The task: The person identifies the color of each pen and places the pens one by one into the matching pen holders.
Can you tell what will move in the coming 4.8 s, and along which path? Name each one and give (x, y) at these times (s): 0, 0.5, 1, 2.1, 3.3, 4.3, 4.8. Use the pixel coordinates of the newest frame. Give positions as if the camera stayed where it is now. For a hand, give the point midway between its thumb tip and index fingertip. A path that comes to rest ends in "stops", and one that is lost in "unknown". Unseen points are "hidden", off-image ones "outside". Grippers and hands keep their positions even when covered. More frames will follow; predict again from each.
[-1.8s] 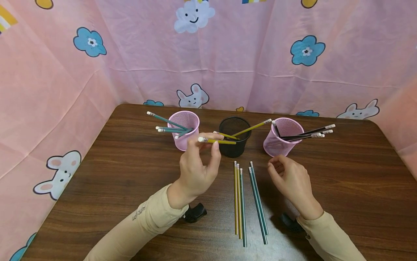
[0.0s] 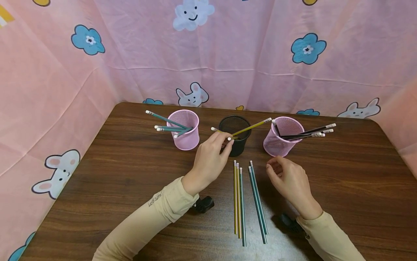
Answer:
teal pencil: (242, 207) (242, 207) (242, 207) (242, 207) (246, 201) (223, 162) (198, 145)
left hand: (226, 140) (221, 148) (221, 161) (235, 180) (241, 178) (218, 151) (194, 138)

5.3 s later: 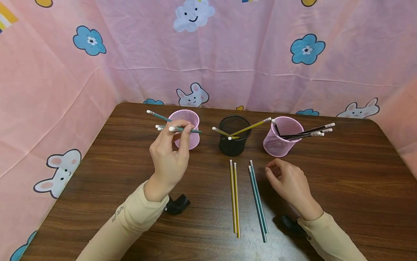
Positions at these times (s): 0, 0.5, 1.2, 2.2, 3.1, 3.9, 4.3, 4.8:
yellow pencil: (237, 200) (237, 200) (237, 200) (237, 200) (237, 200) (245, 204) (246, 204) (245, 191)
left hand: (183, 125) (185, 123) (188, 127) (177, 132) (184, 155) (190, 161) stops
right hand: (260, 169) (260, 170) (259, 169) (253, 172) (233, 183) (235, 188) (232, 190) (237, 177)

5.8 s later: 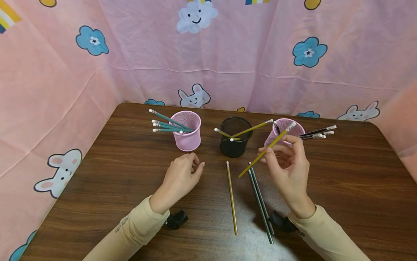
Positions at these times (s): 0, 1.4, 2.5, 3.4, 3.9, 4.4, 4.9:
yellow pencil: (267, 150) (257, 132) (250, 135) stops
teal pencil: (260, 205) (260, 205) (260, 205) (260, 205) (260, 205) (259, 206) (250, 207)
left hand: (194, 166) (200, 167) (209, 170) (235, 175) (243, 181) stops
right hand: (265, 144) (255, 132) (248, 143) (262, 158) (262, 159) (260, 161) (258, 161)

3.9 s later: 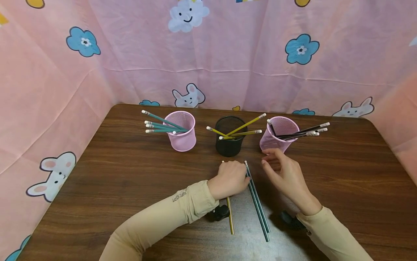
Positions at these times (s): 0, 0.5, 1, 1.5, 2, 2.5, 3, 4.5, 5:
teal pencil: (256, 204) (254, 205) (244, 206) (240, 195) (243, 185) (234, 174) (211, 159) (185, 136) (185, 134)
left hand: (238, 180) (237, 182) (237, 179) (238, 168) (238, 161) (228, 160) (202, 150) (177, 137) (179, 134)
right hand: (257, 158) (255, 160) (253, 160) (253, 160) (252, 160) (252, 161) (252, 160) (249, 162) (248, 162)

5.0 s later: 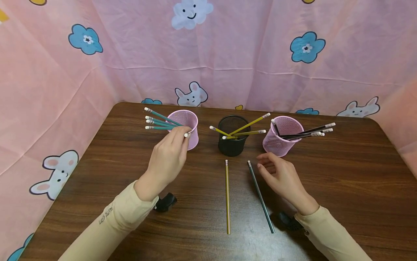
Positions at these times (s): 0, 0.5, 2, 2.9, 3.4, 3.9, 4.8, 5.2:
yellow pencil: (227, 196) (227, 196) (227, 196) (238, 193) (241, 178) (250, 157) (273, 144) (264, 139)
left hand: (182, 134) (177, 127) (172, 142) (178, 153) (179, 154) (180, 156) (181, 160) (181, 161)
right hand: (252, 162) (240, 167) (220, 179) (227, 177) (237, 168) (249, 151) (269, 143) (260, 139)

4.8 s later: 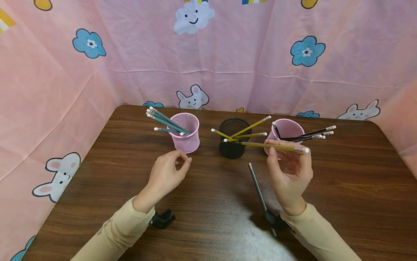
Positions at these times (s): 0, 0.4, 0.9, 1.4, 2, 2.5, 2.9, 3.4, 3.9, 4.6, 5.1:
yellow pencil: (274, 146) (265, 141) (251, 137) (244, 139) stops
left hand: (182, 162) (183, 163) (183, 164) (184, 164) (184, 164) (190, 167) (197, 168) (216, 173) (232, 177) (250, 188) (244, 188)
right hand: (270, 145) (261, 141) (245, 139) (239, 139) (242, 149) (244, 159) (250, 163) (256, 165) (262, 164) (264, 165) unknown

